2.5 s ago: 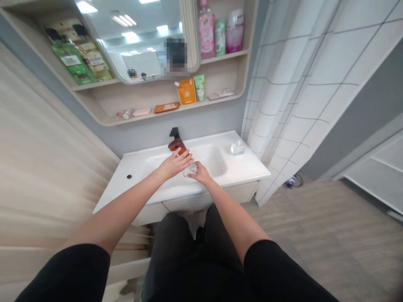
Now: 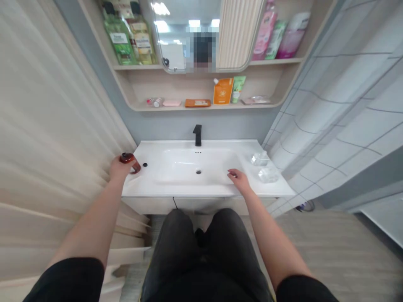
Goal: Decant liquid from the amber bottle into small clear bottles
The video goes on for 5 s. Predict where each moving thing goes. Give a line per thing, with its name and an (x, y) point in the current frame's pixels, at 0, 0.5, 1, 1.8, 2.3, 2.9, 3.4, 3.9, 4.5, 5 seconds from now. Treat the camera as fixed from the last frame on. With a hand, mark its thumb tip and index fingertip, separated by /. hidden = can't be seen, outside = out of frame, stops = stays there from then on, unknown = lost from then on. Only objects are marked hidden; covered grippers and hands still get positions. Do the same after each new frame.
small clear square bottle: (268, 175) (268, 175) (271, 176) (210, 173) (205, 176) stops
white pump top: hidden (130, 179) (156, 175) (190, 168) (200, 167) (206, 171) (208, 173) (206, 167) stops
left hand: (135, 162)/(125, 161) (136, 182)/(131, 180) (158, 180)/(153, 178) (192, 168)/(189, 166) (200, 170)/(200, 167) (202, 173)/(208, 173) (205, 180)/(213, 171) (206, 173)/(209, 164) (206, 177)/(208, 172) (205, 174)/(205, 171)
right hand: (228, 174)/(227, 172) (234, 174)/(233, 179) (267, 178)/(289, 174) (207, 178)/(213, 168) (203, 182)/(205, 170) stops

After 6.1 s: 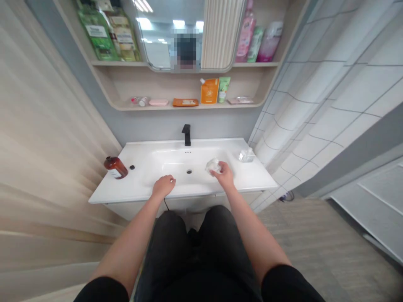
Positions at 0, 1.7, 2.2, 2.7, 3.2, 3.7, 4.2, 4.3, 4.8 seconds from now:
amber bottle: (117, 168) (122, 167) (200, 167) (200, 170) (198, 172) stops
small clear square bottle: (213, 167) (254, 166) stops
black bottle cap: (132, 167) (132, 167) (132, 167) (133, 166) (186, 168) (188, 169) stops
white pump top: (213, 163) (256, 162) stops
left hand: (174, 179)/(173, 181) (134, 170)/(120, 168) (179, 172)/(179, 166) (139, 164)/(137, 165) (189, 169)/(185, 167) (190, 169)/(188, 167) (190, 173)/(189, 168) stops
right hand: (210, 170)/(218, 164) (206, 177)/(205, 174) (196, 176)/(200, 162) (198, 179)/(201, 164) (199, 181)/(198, 165) stops

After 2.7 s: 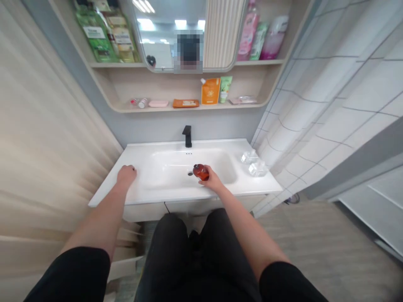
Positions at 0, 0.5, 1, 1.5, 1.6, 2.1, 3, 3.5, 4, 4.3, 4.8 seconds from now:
amber bottle: (201, 173) (200, 175) (199, 176) (199, 176) (199, 176) (199, 176) (198, 175) (152, 163) (139, 163) (129, 163) (129, 163)
black bottle cap: (133, 169) (187, 171) (189, 172) (190, 174) (190, 174) (190, 174) (190, 172) (144, 155) (131, 155) (123, 155) (123, 155)
left hand: (141, 167)/(138, 168) (191, 173)/(186, 170) (191, 172)/(190, 170) (191, 176)/(191, 171) (190, 176)/(190, 169) (190, 176)/(189, 170) (195, 177)/(191, 170) (158, 163)/(147, 157) unknown
right hand: (200, 182)/(203, 167) (201, 184)/(200, 168) (202, 184)/(199, 168) (204, 183)/(199, 168) (203, 183)/(199, 168) (203, 183)/(199, 168) (198, 184)/(199, 166) (199, 179)/(201, 166) (202, 179)/(201, 171) (203, 178)/(204, 181) (220, 171)/(223, 171)

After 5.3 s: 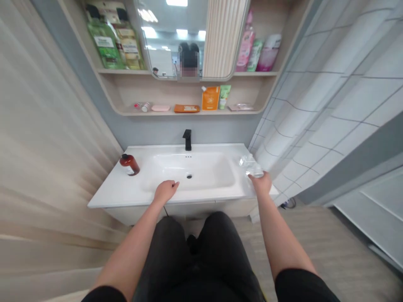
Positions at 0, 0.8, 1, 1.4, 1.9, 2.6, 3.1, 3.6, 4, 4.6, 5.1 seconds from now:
small clear square bottle: (254, 170) (192, 180) stops
white pump top: (257, 166) (191, 176) (190, 176) (190, 175) (189, 176) (189, 175) (189, 175) (188, 168) (179, 171) (149, 179) (124, 185)
left hand: (178, 183)/(175, 190) (190, 179)/(191, 174) (193, 178)/(192, 175) (193, 182)/(189, 174) (193, 183)/(190, 174) (193, 183)/(190, 174) (192, 181)/(190, 173) (188, 172)/(189, 165) (179, 174)/(177, 169) (122, 188)/(120, 187) (131, 186)/(128, 180)
right hand: (247, 174)/(258, 171) (189, 187)/(191, 176) stops

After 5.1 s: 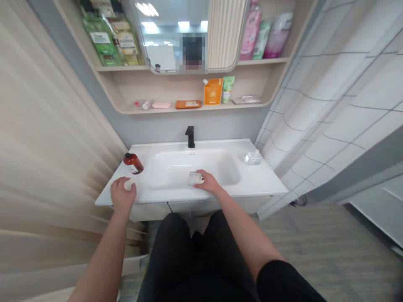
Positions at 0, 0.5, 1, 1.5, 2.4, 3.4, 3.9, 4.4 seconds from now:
amber bottle: (133, 164) (133, 164) (133, 164) (133, 164) (150, 159) (195, 175) stops
small clear square bottle: (195, 179) (193, 181) (159, 182) (126, 184) hidden (127, 183) stops
black bottle cap: (128, 155) (128, 155) (128, 155) (128, 155) (141, 152) hidden hidden (182, 175)
left hand: (136, 185)/(133, 178) (191, 188)/(193, 172) (165, 185)/(155, 178) (135, 185)/(121, 183) (148, 152)/(144, 148) unknown
right hand: (194, 186)/(195, 174) (193, 189)/(193, 175) (196, 180)/(196, 177) (197, 178)/(197, 179) (198, 177)/(197, 178) (197, 184)/(199, 170) stops

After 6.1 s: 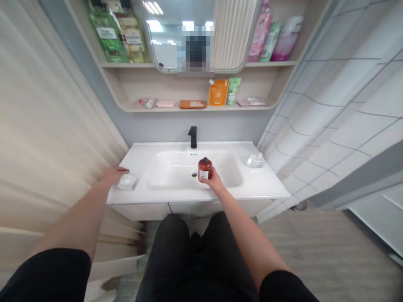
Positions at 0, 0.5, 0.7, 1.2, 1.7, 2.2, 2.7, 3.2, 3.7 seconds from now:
amber bottle: (205, 170) (207, 171) (206, 171) (206, 171) (203, 171) (199, 173) (198, 175) stops
small clear square bottle: (128, 182) (128, 181) (128, 183) (130, 179) (166, 169) (180, 171) stops
left hand: (128, 171)/(125, 171) (121, 189)/(128, 175) (123, 189)/(128, 176) (130, 185)/(126, 173) (169, 175)/(163, 164) (184, 178)/(179, 167) stops
right hand: (200, 179)/(205, 169) (200, 179)/(206, 168) (200, 180)/(206, 168) (200, 180)/(206, 169) (200, 181)/(204, 171) (199, 185)/(201, 173) (200, 186)/(199, 173) stops

